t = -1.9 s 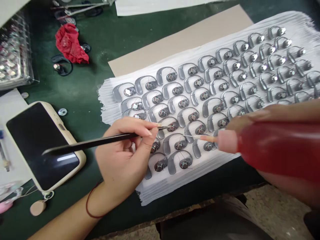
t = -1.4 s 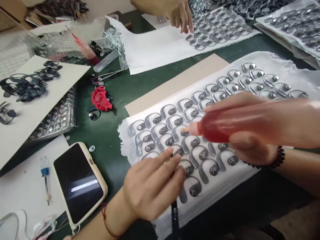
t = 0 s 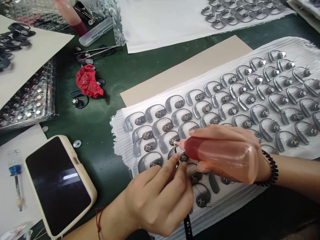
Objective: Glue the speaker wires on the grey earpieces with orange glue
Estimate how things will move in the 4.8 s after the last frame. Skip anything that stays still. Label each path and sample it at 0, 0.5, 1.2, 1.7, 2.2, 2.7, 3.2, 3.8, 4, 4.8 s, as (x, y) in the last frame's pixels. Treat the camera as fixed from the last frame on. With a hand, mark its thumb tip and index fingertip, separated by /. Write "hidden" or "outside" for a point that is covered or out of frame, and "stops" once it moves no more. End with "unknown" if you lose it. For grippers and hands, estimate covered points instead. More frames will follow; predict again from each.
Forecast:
orange glue squeeze bottle: (219, 155) (224, 156) (223, 157) (227, 156) (227, 156) (226, 157) (229, 157) (231, 159) (232, 158) (231, 156)
black metal tweezers: (183, 199) (183, 200) (179, 199) (156, 198) (133, 186) (134, 184) (129, 182) (128, 185) stops
left hand: (186, 187)/(187, 183) (187, 186)/(187, 182) (184, 183)/(184, 181) (166, 169)/(173, 176) (162, 154)/(169, 169) (164, 153)/(169, 169) (164, 153)/(168, 167) stops
right hand: (193, 170)/(192, 137) (196, 172)/(197, 137) (196, 166)/(197, 139) (200, 163)/(201, 140) (196, 167)/(198, 139) (195, 168)/(197, 139) (202, 163)/(202, 142) (202, 164)/(205, 144) (199, 164)/(204, 141) (201, 167)/(200, 141)

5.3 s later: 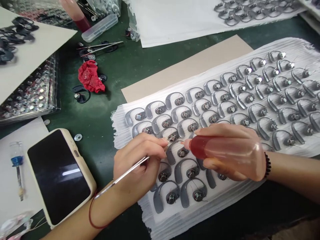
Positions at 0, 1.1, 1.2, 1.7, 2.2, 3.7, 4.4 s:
orange glue squeeze bottle: (226, 153) (215, 156) (215, 156) (265, 157) hidden hidden hidden
black metal tweezers: (130, 171) (138, 159) (139, 159) (140, 160) (166, 193) (158, 195) (156, 176)
left hand: (160, 147)/(165, 159) (155, 146)/(161, 160) (155, 146)/(162, 160) (157, 150)/(163, 162) (172, 174)/(173, 174) (162, 175)/(174, 176) (159, 162)/(165, 170)
right hand: (202, 162)/(201, 137) (197, 171)/(190, 137) (195, 172)/(189, 140) (240, 174)/(217, 141) unknown

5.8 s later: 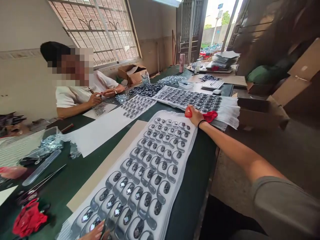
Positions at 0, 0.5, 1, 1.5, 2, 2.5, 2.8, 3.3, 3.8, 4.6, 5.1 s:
orange glue squeeze bottle: (189, 112) (195, 121) (168, 141) (112, 182) (114, 187) (113, 191) (117, 191) (118, 193) (119, 193) (119, 192) (120, 190)
black metal tweezers: hidden outside outside outside (129, 239) (128, 237) (127, 237) (127, 237) (126, 237) (125, 237) outside
right hand: (187, 114)/(190, 110) (190, 123)/(192, 114) unknown

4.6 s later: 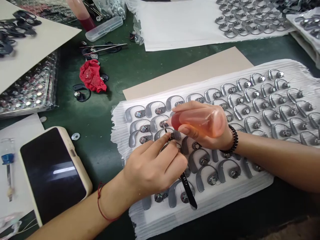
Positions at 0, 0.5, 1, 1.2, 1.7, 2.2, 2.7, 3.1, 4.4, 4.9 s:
orange glue squeeze bottle: (198, 121) (198, 118) (204, 119) (204, 119) (201, 119) (204, 121) (205, 122) (205, 123) (203, 118) (200, 122)
black metal tweezers: (181, 171) (167, 169) (133, 143) (128, 139) (126, 138) (124, 134) (120, 133) (120, 132) (116, 127) (112, 123)
left hand: (177, 151)/(176, 157) (165, 144)/(170, 148) (156, 130)/(160, 136) (158, 131)/(158, 133) (160, 129)/(156, 131) (159, 129)/(157, 130) (161, 128)/(155, 128) (159, 127)/(155, 129) (160, 126)/(152, 127) (160, 125)/(154, 126)
right hand: (178, 129)/(177, 126) (177, 129)/(176, 122) (181, 131)/(181, 123) (180, 130)/(180, 122) (178, 133)/(179, 123) (179, 129)/(179, 124) (180, 132)/(179, 127) (179, 135)/(179, 127) (180, 127)/(186, 132) (178, 131)/(180, 133)

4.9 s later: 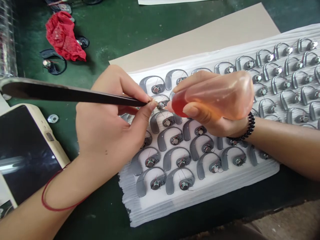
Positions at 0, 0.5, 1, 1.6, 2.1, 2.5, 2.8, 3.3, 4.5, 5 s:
orange glue squeeze bottle: (211, 98) hidden hidden hidden (211, 1) (191, 47) (189, 53) (190, 51) (199, 58) (202, 55)
black metal tweezers: (80, 95) (107, 101) (151, 147) (165, 146) (169, 140) (168, 136) (166, 135) (167, 134) hidden hidden
left hand: (155, 104)/(146, 105) (154, 106)/(147, 105) (164, 132)/(170, 133) (166, 121)/(166, 127) (168, 119)/(168, 121) (167, 118)/(168, 120) (164, 117)/(168, 119) (164, 117)/(166, 119) unknown

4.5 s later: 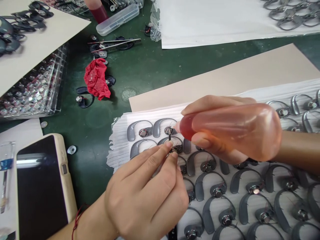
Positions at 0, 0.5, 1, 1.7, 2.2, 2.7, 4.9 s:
orange glue squeeze bottle: (229, 130) (233, 131) (237, 134) (245, 144) (247, 144) (243, 135) (292, 40)
black metal tweezers: hidden hidden (136, 199) (124, 192) (115, 187) (106, 186) (121, 207)
right hand: (190, 141)/(191, 132) (192, 145)/(187, 124) (192, 150)/(186, 122) (191, 154)/(188, 128) (193, 152)/(192, 130) (194, 149)/(202, 141) unknown

